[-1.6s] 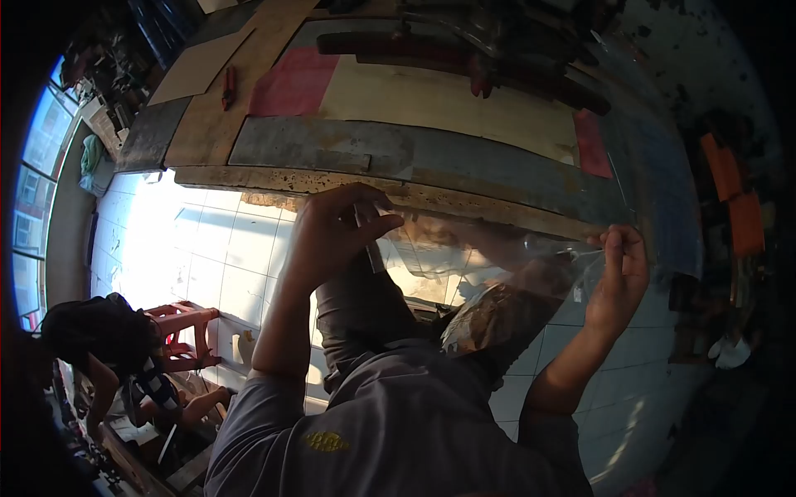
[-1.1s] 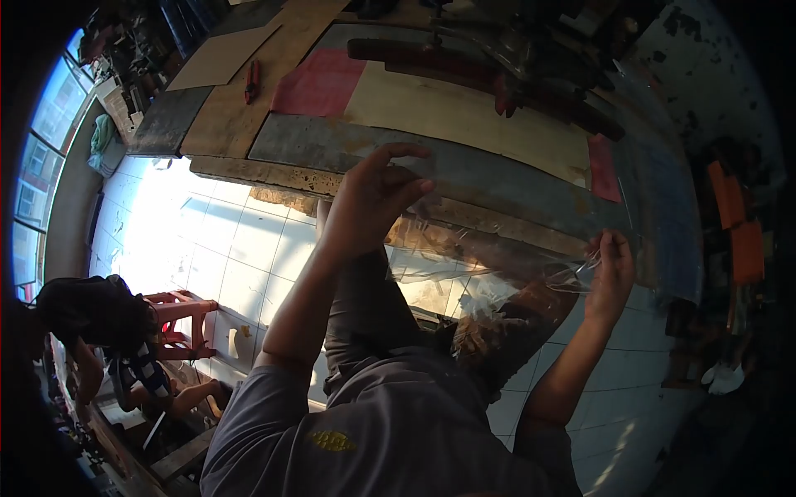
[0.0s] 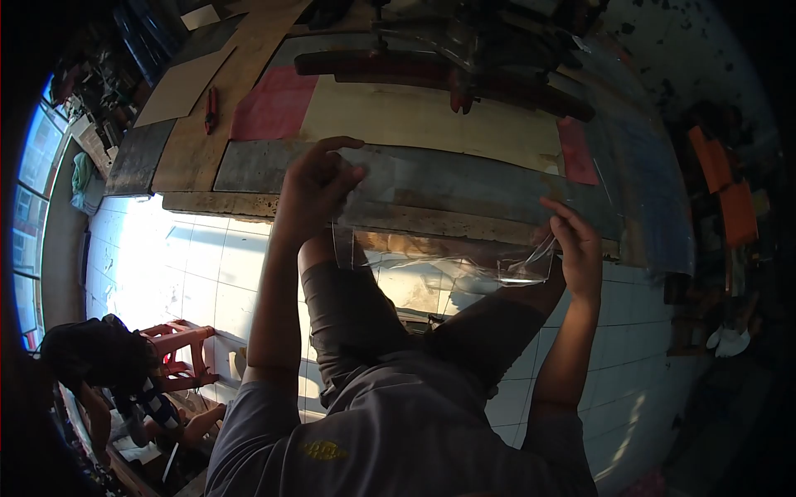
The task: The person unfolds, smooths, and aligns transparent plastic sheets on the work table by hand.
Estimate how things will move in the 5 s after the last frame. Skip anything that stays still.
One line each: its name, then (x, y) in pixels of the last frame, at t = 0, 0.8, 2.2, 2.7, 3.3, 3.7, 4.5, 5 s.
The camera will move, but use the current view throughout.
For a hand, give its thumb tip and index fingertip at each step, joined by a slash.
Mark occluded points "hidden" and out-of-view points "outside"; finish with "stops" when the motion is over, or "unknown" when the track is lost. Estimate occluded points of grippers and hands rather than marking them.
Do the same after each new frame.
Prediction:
left hand: (359, 172)/(356, 144) (364, 181)/(362, 155) (371, 184)/(369, 165) (370, 184)/(368, 164) (367, 181)/(363, 161) stops
right hand: (554, 218)/(543, 201) (546, 220)/(548, 219) (552, 221)/(557, 219) (553, 219)/(556, 218) (554, 227)/(558, 226) (550, 241)/(560, 242) (544, 241)/(560, 242) (559, 225)/(579, 216)

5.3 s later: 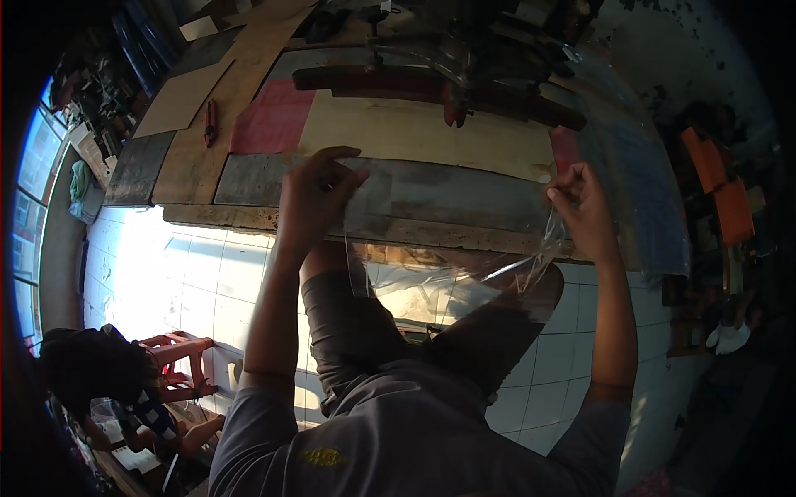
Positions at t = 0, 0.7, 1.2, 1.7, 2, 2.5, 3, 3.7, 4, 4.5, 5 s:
transparent plastic sheet: (448, 236) (441, 215) (441, 210) (445, 209) (451, 202) (455, 175) (435, 175) (447, 203) (437, 178) (439, 189) (449, 209)
left hand: (362, 175)/(354, 155) (364, 134)/(371, 124) (363, 140)/(373, 125) (378, 175)/(370, 131) (385, 167)/(374, 125) (385, 159)/(379, 118) (382, 160)/(372, 120) unknown
right hand: (551, 191)/(564, 187) (527, 144)/(524, 137) (532, 155)/(525, 145) (524, 181)/(525, 155) (529, 167)/(528, 147) (529, 161)/(527, 139) stops

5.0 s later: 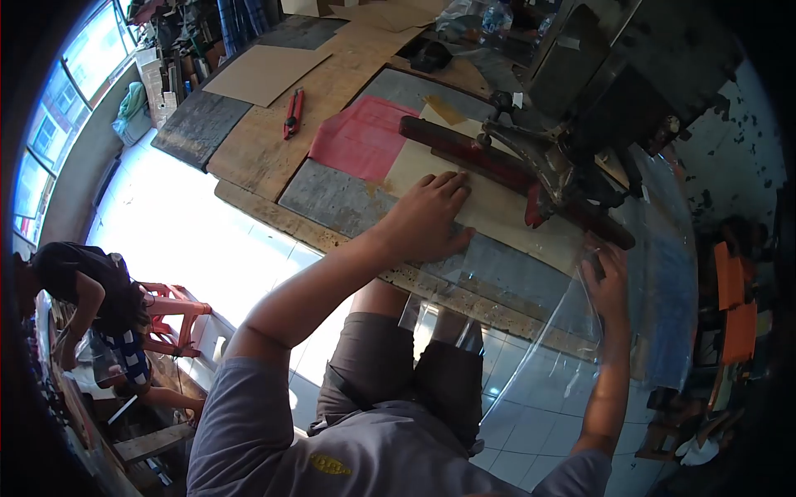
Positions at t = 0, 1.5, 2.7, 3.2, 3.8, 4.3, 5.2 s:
left hand: (468, 229)/(465, 187) (396, 284)/(374, 265) (397, 281)/(369, 262) (398, 281)/(371, 262) (397, 283)/(371, 263) (398, 283)/(371, 263) (388, 285)/(373, 258)
right hand: (587, 265)/(592, 243) (585, 344)/(617, 354) (594, 370)/(618, 352) (591, 365)/(618, 353) (591, 365)/(618, 353) (590, 364)/(618, 354) (597, 369)/(621, 355)

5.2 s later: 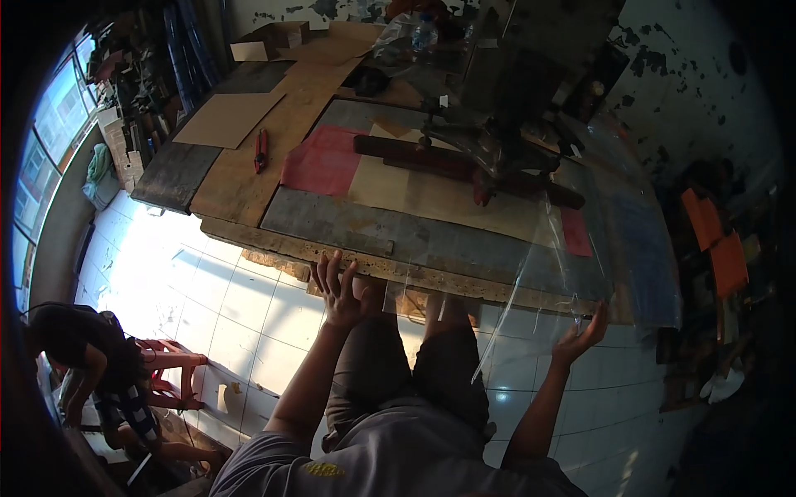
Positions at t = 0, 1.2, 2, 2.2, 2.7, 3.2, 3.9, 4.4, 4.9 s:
transparent plastic sheet: (475, 261) (481, 268) (492, 276) (476, 264) (436, 297) (403, 303) (422, 308) (435, 305) (447, 326)
left hand: (368, 283)/(350, 261) (380, 291)/(367, 265) (525, 292)/(546, 283) (532, 337)/(539, 321) (486, 322)/(484, 329) (407, 292)/(415, 315) (359, 277)/(435, 258) (428, 304)/(442, 244) (393, 328)/(406, 316)
right hand: (581, 319)/(601, 301) (558, 288)/(560, 286) (506, 392)/(514, 367) (519, 394)/(513, 364) (516, 352)/(518, 325) (466, 363)/(476, 321) (506, 362)/(517, 330) (503, 371)/(511, 342) (523, 381)/(531, 353)

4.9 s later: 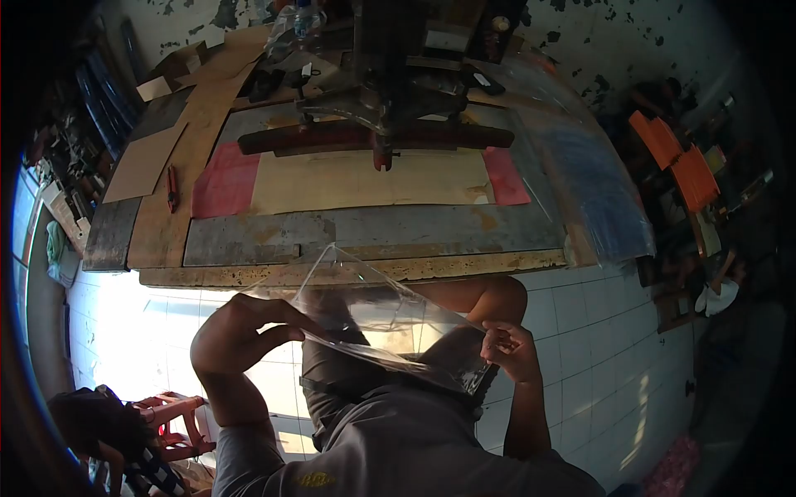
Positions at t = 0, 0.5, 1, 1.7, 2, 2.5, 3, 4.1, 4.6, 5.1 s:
transparent plastic sheet: (379, 317) (376, 315) (439, 314) (415, 347) (422, 348) (430, 348) (440, 335) (409, 275) stops
left hand: (301, 340)/(311, 324) (294, 279)/(284, 273) (435, 329)/(433, 310) (439, 310)/(437, 298) (425, 306)/(434, 288) (423, 302)/(415, 291) (437, 302)/(422, 290) (342, 221)/(332, 198) (339, 218)/(339, 217) (330, 213)/(338, 217)
right hand: (481, 355)/(483, 323) (471, 378)/(467, 351) (471, 364)/(502, 300) (442, 314)/(452, 288) (449, 299)/(454, 276) (474, 279)/(478, 265) (491, 264)/(493, 261) (518, 209)/(509, 210) (516, 211)/(509, 205) (515, 216)/(512, 213)

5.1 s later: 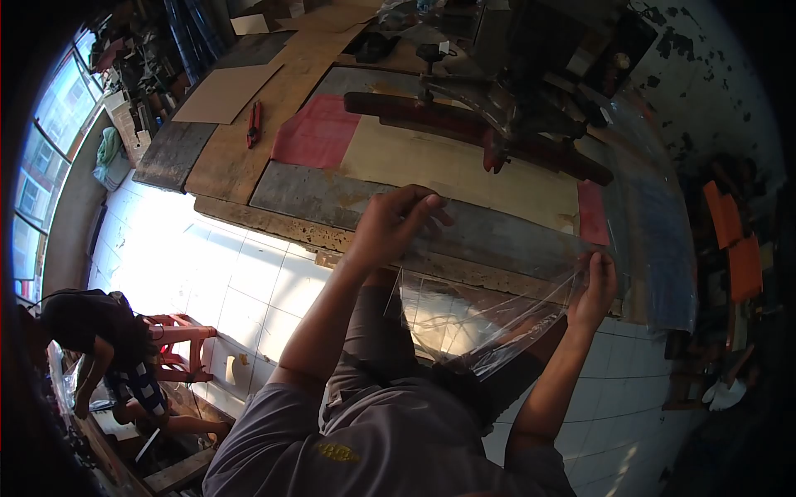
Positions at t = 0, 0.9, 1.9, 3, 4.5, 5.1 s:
left hand: (433, 200)/(438, 205) (436, 203)/(443, 208) (419, 186)/(430, 192) (424, 187)/(434, 189) (428, 181)/(436, 194) (388, 162)/(400, 174)
right hand: (597, 257)/(593, 252) (596, 255)/(594, 249) (591, 267)/(591, 252) (595, 281)/(599, 281) stops

